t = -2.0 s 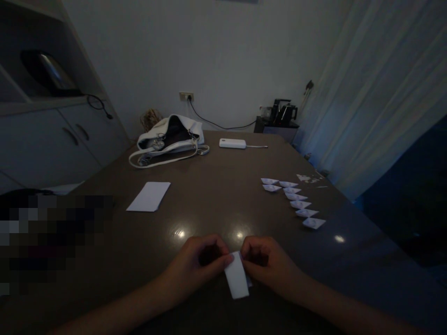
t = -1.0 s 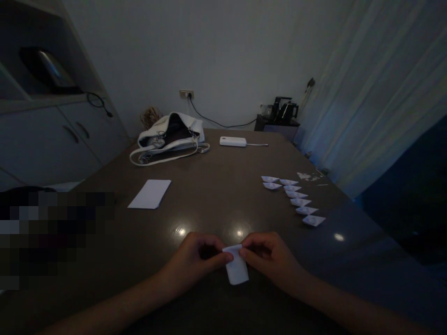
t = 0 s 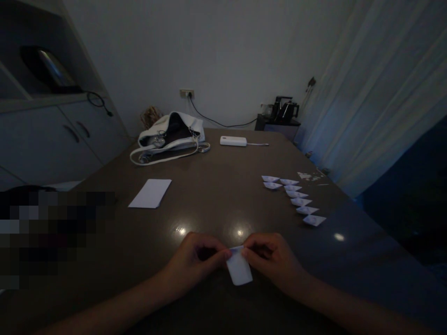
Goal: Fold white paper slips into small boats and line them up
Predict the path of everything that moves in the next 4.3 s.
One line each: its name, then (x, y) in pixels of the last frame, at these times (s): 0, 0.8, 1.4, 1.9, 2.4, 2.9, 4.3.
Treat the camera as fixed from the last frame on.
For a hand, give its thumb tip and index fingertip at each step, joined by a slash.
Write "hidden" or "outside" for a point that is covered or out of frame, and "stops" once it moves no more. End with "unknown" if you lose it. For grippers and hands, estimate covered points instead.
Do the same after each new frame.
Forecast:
white paper slip: (239, 266) (240, 263) (240, 263) (237, 278) (240, 263) (239, 263) (244, 272)
left hand: (233, 252)/(231, 263) (229, 250)/(225, 255) (231, 250)/(227, 256) (234, 255)/(229, 267) (234, 255)/(228, 280) (237, 258)/(229, 288) (240, 289)/(231, 310)
right hand: (240, 251)/(240, 260) (243, 251)/(242, 260) (245, 252)/(242, 260) (236, 261)/(238, 272) (240, 249)/(244, 258) (240, 249)/(245, 258) (232, 288)/(237, 284)

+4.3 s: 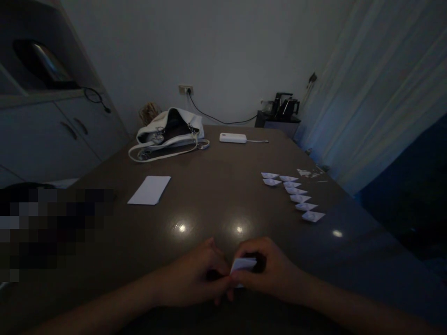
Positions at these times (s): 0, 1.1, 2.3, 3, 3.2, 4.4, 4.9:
white paper slip: (242, 267) (238, 285) (242, 258) (241, 253) (238, 258) (229, 253) (231, 253)
left hand: (238, 283)/(230, 303) (231, 295)/(216, 314) (232, 272)/(235, 246) (233, 274)/(238, 244) (237, 290)/(241, 236) (219, 236)/(216, 239) (220, 245)/(218, 241)
right hand: (230, 282)/(235, 279) (239, 248)/(240, 269) (243, 232)/(252, 251) (244, 245)/(243, 254) (241, 255)/(243, 258) (243, 248)/(227, 240) (242, 248)/(231, 241)

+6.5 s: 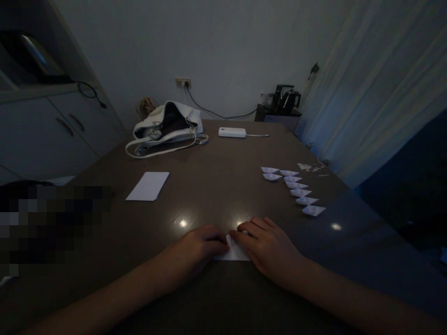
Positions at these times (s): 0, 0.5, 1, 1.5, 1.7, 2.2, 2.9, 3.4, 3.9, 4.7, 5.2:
left hand: (220, 251)/(231, 255) (218, 245)/(232, 246) (220, 243)/(227, 246) (224, 234)/(229, 237) (227, 233)/(225, 233) (215, 247)/(212, 247) (226, 249)/(235, 251) stops
right hand: (243, 243)/(231, 236) (242, 243)/(229, 235) (244, 242)/(228, 234) (243, 243)/(229, 237) (244, 242)/(229, 236) (246, 243)/(228, 235) (245, 235)/(251, 233) (241, 232)/(241, 229) (243, 238)/(239, 243) (243, 240)/(240, 244) (241, 245)/(237, 251)

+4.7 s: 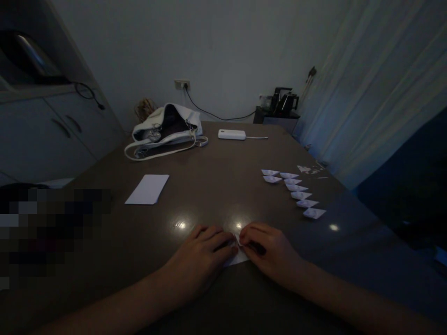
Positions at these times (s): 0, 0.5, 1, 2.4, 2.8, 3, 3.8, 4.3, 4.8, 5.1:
left hand: (228, 258)/(240, 253) (227, 257)/(237, 255) (226, 258)/(239, 256) (226, 259)/(239, 254) (227, 259)/(238, 254) (227, 261)/(238, 254) (226, 258)/(236, 256) (230, 256)/(235, 256) (230, 257)/(232, 255) (234, 262)/(232, 264)
right hand: (244, 244)/(241, 248) (243, 249)/(238, 255) (245, 252)/(239, 256) (244, 250)/(240, 256) (263, 261)/(254, 263) (264, 260)/(253, 261) (258, 257)/(253, 261) (251, 252)/(242, 255) (245, 251)/(241, 256) (244, 250)/(240, 254)

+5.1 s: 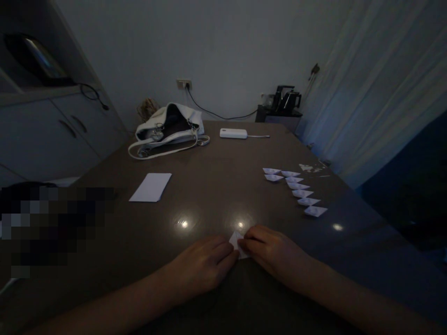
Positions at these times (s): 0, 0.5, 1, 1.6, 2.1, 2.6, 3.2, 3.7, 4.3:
left hand: (235, 258)/(233, 260) (228, 247)/(228, 249) (231, 249)/(229, 258) (231, 250)/(230, 258) (229, 243)/(239, 243) (225, 248)/(239, 234) (234, 267)/(235, 251) (232, 253)/(230, 257) (229, 243)/(234, 244)
right hand: (245, 247)/(241, 250) (246, 248)/(241, 249) (244, 245)/(243, 250) (244, 245)/(240, 247) (244, 251)/(238, 250) (245, 252)/(238, 249) (248, 261)/(240, 254) unknown

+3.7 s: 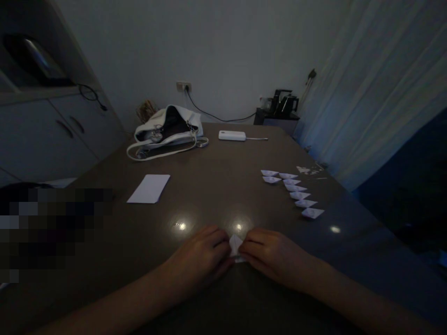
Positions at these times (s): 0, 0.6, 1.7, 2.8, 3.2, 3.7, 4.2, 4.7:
white paper slip: (235, 248) (237, 251) (236, 248) (236, 247) (235, 248) (235, 241) (236, 240) (236, 237)
left hand: (230, 255)/(229, 259) (227, 245)/(232, 246) (224, 247)/(226, 241) (227, 250)/(230, 250) (226, 252)/(226, 253) (224, 242)/(227, 245) (222, 241)/(231, 241) (229, 252)/(229, 252)

